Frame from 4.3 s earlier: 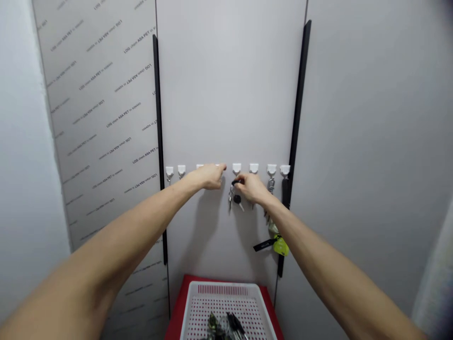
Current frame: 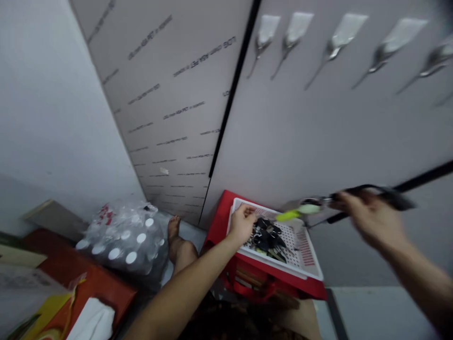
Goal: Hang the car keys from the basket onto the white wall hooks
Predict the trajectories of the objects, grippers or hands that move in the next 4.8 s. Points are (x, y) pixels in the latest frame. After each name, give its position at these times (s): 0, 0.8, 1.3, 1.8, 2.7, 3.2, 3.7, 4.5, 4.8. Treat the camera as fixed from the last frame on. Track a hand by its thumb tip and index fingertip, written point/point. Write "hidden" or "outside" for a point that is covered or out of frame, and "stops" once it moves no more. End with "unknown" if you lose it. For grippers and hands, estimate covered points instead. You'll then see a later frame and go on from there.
bunch of small black and silver keys: hidden hidden hidden hidden (272, 220) (285, 181) (259, 78) (246, 85) (245, 84)
black strap keychain with neon tag and bow: (311, 207) (299, 237) stops
left hand: (254, 216)/(256, 211) (317, 158)/(320, 190) (397, 120)/(385, 174) (284, 197)/(275, 208) (277, 214)/(274, 215) (307, 189)/(299, 178) (286, 50)/(267, 57) (250, 86)/(233, 87) (242, 197)/(241, 189)
right hand: (347, 200)/(339, 206) (395, 169)/(364, 199) outside/(423, 183) (295, 204)/(298, 223) (290, 219)/(280, 215) (304, 174)/(299, 180) (293, 37)/(281, 52) (282, 85)/(270, 74) (275, 216)/(265, 213)

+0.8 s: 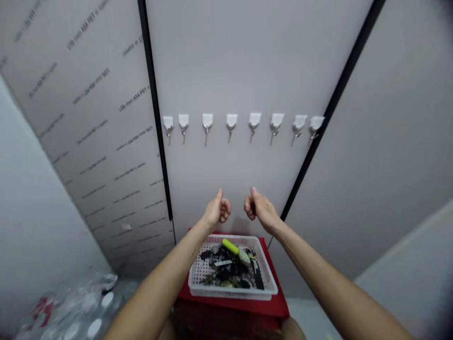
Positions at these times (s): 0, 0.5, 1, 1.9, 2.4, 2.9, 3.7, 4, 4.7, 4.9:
bunch of small black and silver keys: hidden hidden hidden (218, 246) (211, 210) (168, 149) stops
left hand: (219, 190)/(227, 212) (229, 167)/(236, 196) (217, 223)/(215, 235) (216, 240)/(216, 242) (213, 214)/(213, 207) (165, 143)/(161, 144) (164, 155)/(157, 154) (184, 234)/(185, 227) (212, 263)/(215, 259) (212, 248)/(214, 246)
right hand: (252, 189)/(249, 211) (262, 169)/(257, 196) (219, 228)/(227, 243) (225, 241)/(220, 239) (213, 204)/(213, 208) (169, 135)/(169, 140) (176, 155)/(171, 149) (208, 243)/(203, 243) (230, 268)/(223, 262) (224, 259)/(217, 248)

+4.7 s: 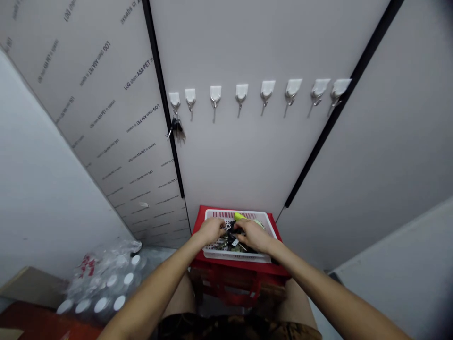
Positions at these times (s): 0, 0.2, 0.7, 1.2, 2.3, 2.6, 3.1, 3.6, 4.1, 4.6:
black-headed keys on a silver clip: hidden hidden (228, 211) (202, 195) (192, 137) stops
keyring with gold charm: hidden hidden hidden hidden hidden hidden hidden hidden (227, 236) (225, 216)
left hand: (223, 232)/(225, 230) (223, 220)/(225, 218) (218, 202)/(222, 202) (209, 173)/(218, 176) (192, 155)/(190, 142) (223, 229)/(226, 225) (222, 232)/(226, 229) (228, 245)/(231, 238) (225, 216)/(226, 217) (219, 200)/(218, 201)
right hand: (239, 236)/(233, 231) (234, 228)/(228, 220) (227, 204)/(225, 205) (210, 184)/(209, 188) (204, 140)/(201, 138) (231, 231)/(225, 232) (238, 241)/(241, 247) (242, 243)/(241, 243) (234, 231)/(227, 221) (232, 208)/(229, 211)

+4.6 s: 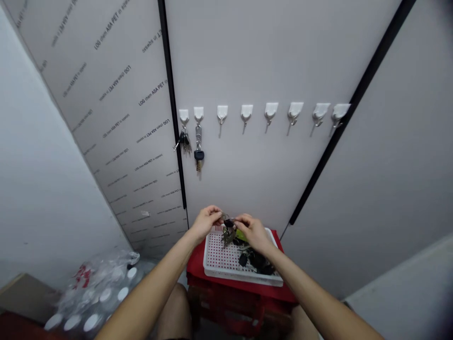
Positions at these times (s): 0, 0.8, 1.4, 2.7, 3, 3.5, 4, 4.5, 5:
keyring with gold charm: (228, 230) (221, 157) (218, 144) (221, 150) stops
pair of black-headed keys: hidden (231, 239) (231, 239) (240, 220) (245, 211) (246, 137) (243, 142) stops
black strap keychain with neon tag and bow: (243, 237) (243, 237) (243, 237) (243, 237) (243, 237) (243, 237) (253, 245) (257, 249) (245, 213)
left hand: (222, 213)/(221, 214) (220, 151)/(221, 149) (218, 152)/(212, 150) (236, 221)/(237, 221) (231, 207)/(239, 200) unknown
right hand: (235, 223)/(232, 226) (225, 135)/(224, 131) (235, 141)/(231, 136) (244, 224)/(238, 221) (248, 206)/(248, 211) (254, 124)/(253, 125) (256, 143)/(251, 136) (267, 252)/(256, 240) (250, 232)/(242, 225)

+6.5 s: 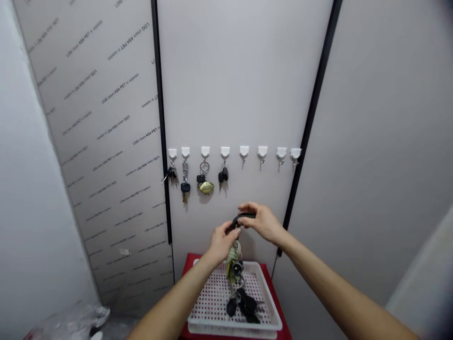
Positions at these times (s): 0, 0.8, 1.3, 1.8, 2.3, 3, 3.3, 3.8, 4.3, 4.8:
black strap keychain with neon tag and bow: (235, 255) (251, 209) (243, 211) (247, 214) (240, 217) stops
black car key with metal clasp: hidden hidden hidden hidden hidden (229, 286) (236, 273) (264, 180) stops
left hand: (239, 232)/(241, 228) (250, 175)/(249, 185) (246, 188)/(247, 192) (246, 199)/(242, 192) (233, 302)/(237, 296) (226, 276)/(231, 273) (236, 254)/(240, 252) (261, 183)/(266, 174) (255, 206)/(257, 196) (240, 313)/(245, 306)
right hand: (240, 221)/(238, 213) (250, 161)/(247, 159) (242, 170)/(245, 164) (242, 170)/(245, 164) (245, 298)/(240, 295) (237, 290)/(231, 281) (240, 257)/(237, 260) (267, 166)/(268, 169) (268, 178)/(267, 175) (254, 312)/(247, 306)

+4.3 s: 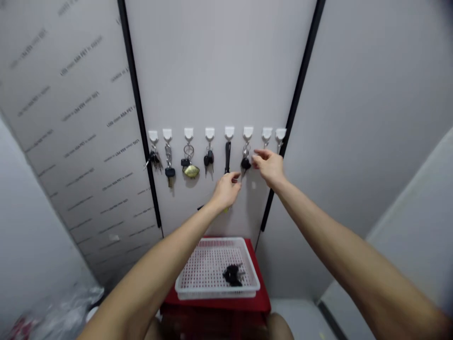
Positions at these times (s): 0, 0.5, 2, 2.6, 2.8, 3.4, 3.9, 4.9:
bunch of black car keys with silver key: (231, 274) (229, 271) (262, 156) stops
black-headed key on small ring: hidden hidden (239, 280) (237, 278) (235, 278) (235, 246) (267, 185) (279, 147)
left hand: (238, 185)/(241, 176) (224, 279)/(229, 273) (259, 163)/(262, 154) (233, 284)/(235, 287) (230, 286)/(233, 287) (234, 254)/(233, 254) (257, 192)/(261, 192) (246, 193)/(246, 188)
right hand: (252, 158)/(251, 155) (236, 277)/(230, 273) (270, 146)/(269, 149) (239, 276)/(236, 274) (242, 280)/(241, 280) (239, 254)/(232, 253) (271, 182)/(269, 185) (284, 142)/(282, 143)

